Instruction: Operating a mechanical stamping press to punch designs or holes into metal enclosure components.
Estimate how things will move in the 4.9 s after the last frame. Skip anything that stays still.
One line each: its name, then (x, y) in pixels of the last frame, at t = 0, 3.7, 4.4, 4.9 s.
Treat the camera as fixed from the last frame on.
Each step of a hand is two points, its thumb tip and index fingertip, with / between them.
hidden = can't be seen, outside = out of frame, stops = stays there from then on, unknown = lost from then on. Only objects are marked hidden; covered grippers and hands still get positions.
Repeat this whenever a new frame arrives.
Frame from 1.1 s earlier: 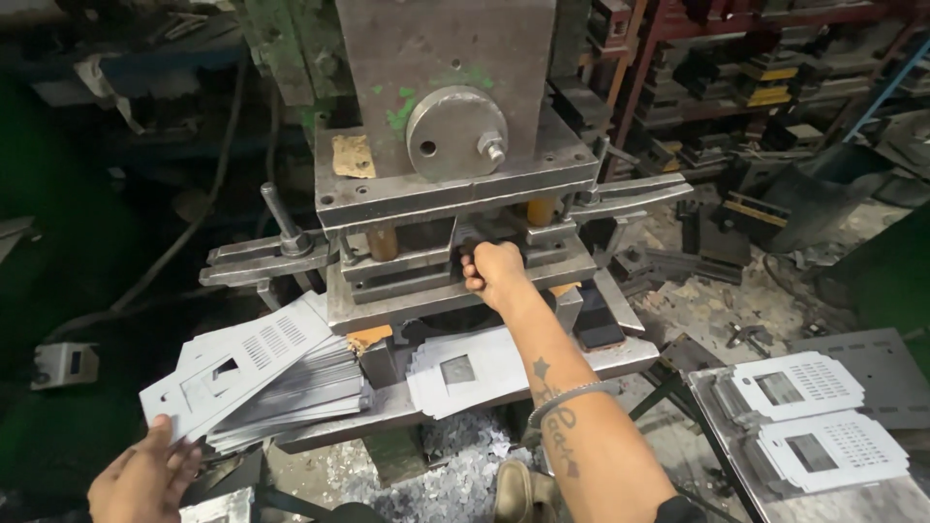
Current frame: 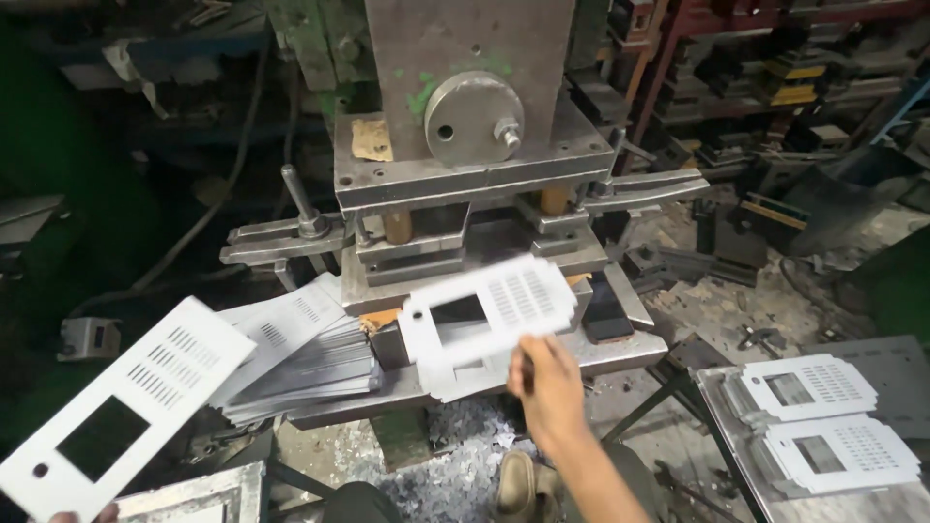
perforated metal plate: (125, 407) (479, 356) stops
perforated metal plate: (273, 337) (355, 376) (449, 285) (471, 268)
left hand: (84, 478)/(90, 465) (289, 425)/(303, 401) (375, 309)/(391, 306) (416, 304)/(431, 310)
right hand: (524, 336)/(524, 348) (498, 389)/(490, 404) (470, 321)/(456, 326) (483, 296)/(477, 304)

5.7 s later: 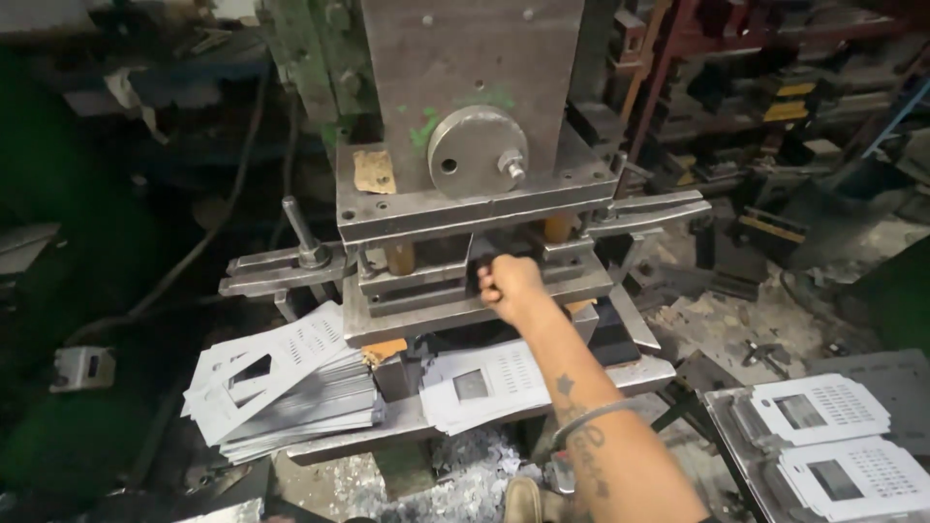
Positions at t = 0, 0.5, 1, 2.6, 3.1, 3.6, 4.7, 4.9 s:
perforated metal plate: (497, 254) (500, 252) (498, 258) (495, 379) (495, 379) (495, 379) hidden hidden
perforated metal plate: (273, 370) (276, 365) (246, 401) (499, 253) (508, 250) (508, 260) (497, 379) (497, 379)
perforated metal plate: hidden hidden hidden (273, 362) (273, 362) (270, 362) (365, 374) (489, 316)
left hand: (319, 496)/(343, 494) (208, 417)/(220, 432) (154, 468)/(175, 471) unknown
right hand: (494, 265)/(489, 261) (491, 268)/(486, 268) (495, 260)/(485, 259) (499, 266)/(488, 264) (495, 263)/(488, 270) (503, 265)/(493, 264) (516, 401)/(501, 415) (513, 358)/(497, 361)

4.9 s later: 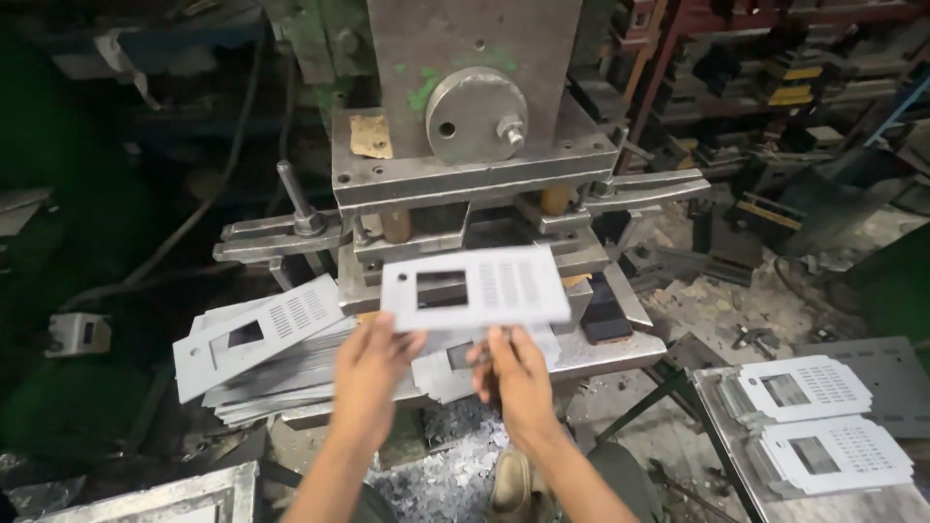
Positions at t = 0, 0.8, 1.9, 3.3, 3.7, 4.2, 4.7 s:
perforated metal plate: (474, 289) (502, 225) (496, 227) (484, 359) stops
perforated metal plate: (260, 337) (262, 335) (259, 339) (244, 351) (228, 317) (249, 348) (271, 331)
left hand: (380, 318)/(401, 317) (309, 374)/(267, 323) (292, 368)/(262, 320) (235, 378)/(246, 340) (203, 326)/(176, 324) (269, 375)/(247, 328) (242, 362)/(258, 332)
right hand: (497, 332)/(481, 335) (497, 240)/(486, 237) (490, 240)/(477, 241) (516, 379)/(506, 393) (523, 420)/(512, 434) (520, 441)/(509, 455) (517, 444)/(508, 458)

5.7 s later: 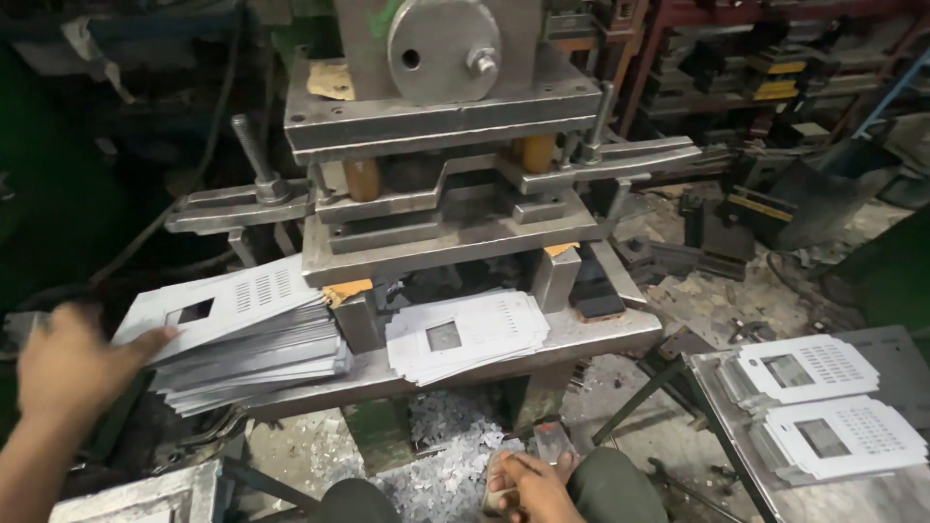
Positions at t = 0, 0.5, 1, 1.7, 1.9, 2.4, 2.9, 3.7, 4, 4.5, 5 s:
perforated metal plate: (218, 305) hidden hidden (468, 211) (489, 196) (488, 191) (489, 198) (475, 333) (468, 336) stops
perforated metal plate: hidden hidden hidden (222, 317) (222, 317) (222, 317) (218, 315) (288, 310) (472, 246) (489, 202) (488, 201)
right hand: (510, 456)/(498, 468) (526, 450)/(495, 478) (494, 428)/(481, 443) (480, 213)/(466, 224) (476, 210)/(465, 216) (483, 212)/(471, 208) (481, 210)/(469, 209) (517, 352)/(507, 367) (489, 286)/(473, 292) (480, 214)/(470, 215) (478, 217)/(471, 214)

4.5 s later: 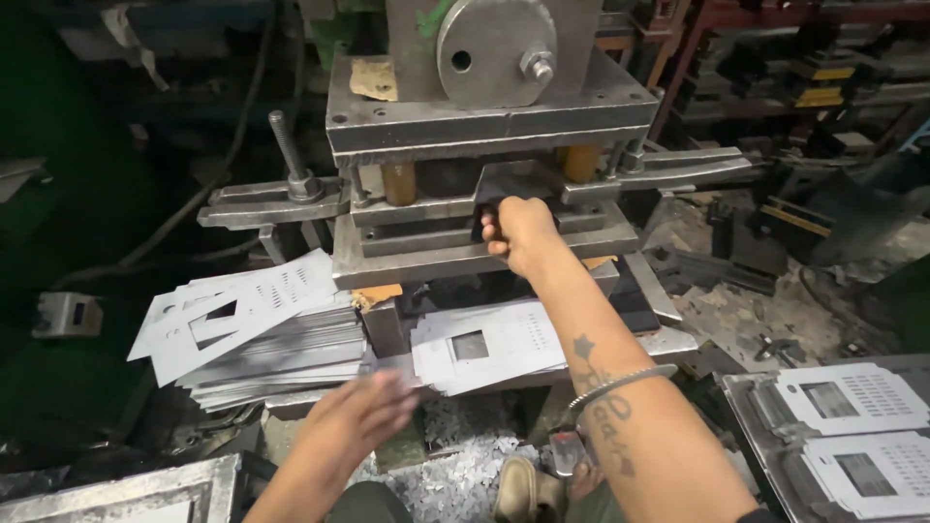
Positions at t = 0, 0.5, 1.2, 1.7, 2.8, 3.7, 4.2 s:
perforated metal plate: (511, 200) (510, 199) (512, 201) (480, 226) (491, 344) stops
perforated metal plate: (243, 314) (243, 314) (242, 308) (215, 317) (478, 250) (514, 192) (514, 191)
left hand: (373, 377)/(394, 377) (115, 386)/(180, 390) (164, 351)/(181, 363) (121, 379)/(147, 381) (413, 277)/(436, 281) (311, 458)/(323, 453) unknown
right hand: (501, 213)/(492, 214) (500, 216)/(492, 213) (500, 216)/(493, 212) (510, 231)/(505, 237) (499, 264)/(487, 278) (500, 214)/(491, 205) (496, 219)/(490, 209)

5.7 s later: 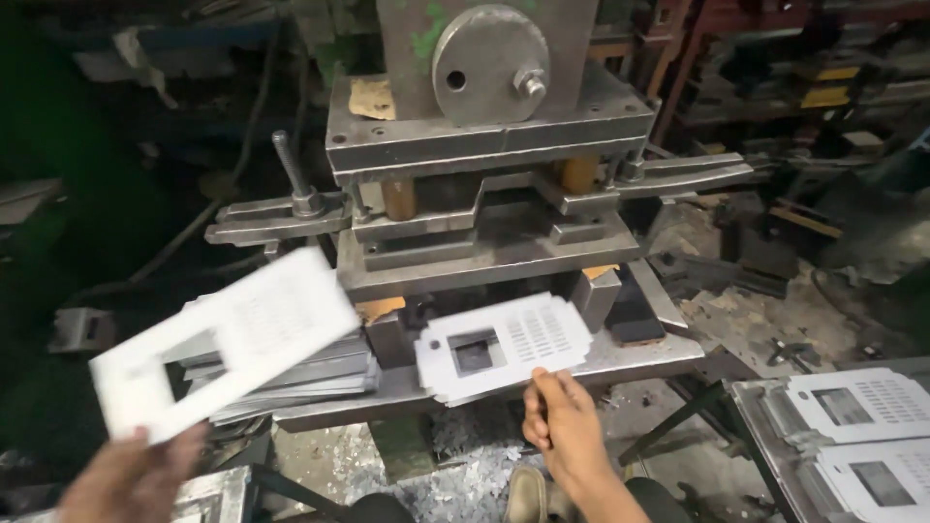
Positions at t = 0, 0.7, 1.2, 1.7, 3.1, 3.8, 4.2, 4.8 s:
perforated metal plate: (225, 349) (521, 209) (522, 207) (524, 213) (505, 265) (499, 354) stops
perforated metal plate: hidden (263, 318) (263, 318) (263, 318) (199, 363) (519, 247) (524, 248) (523, 209)
left hand: (138, 432)/(153, 422) (415, 353)/(437, 355) (330, 458)/(346, 458) (243, 463)/(267, 474) (104, 451)/(120, 438) (420, 282)/(433, 278) (339, 349)/(351, 346) (230, 344)/(193, 338)
right hand: (542, 374)/(541, 394) (508, 223)/(504, 221) (513, 230)/(513, 231) (517, 235)/(521, 233) (548, 286)/(543, 299) (520, 267)/(503, 280) (520, 268)/(504, 274) (509, 233)/(503, 222)

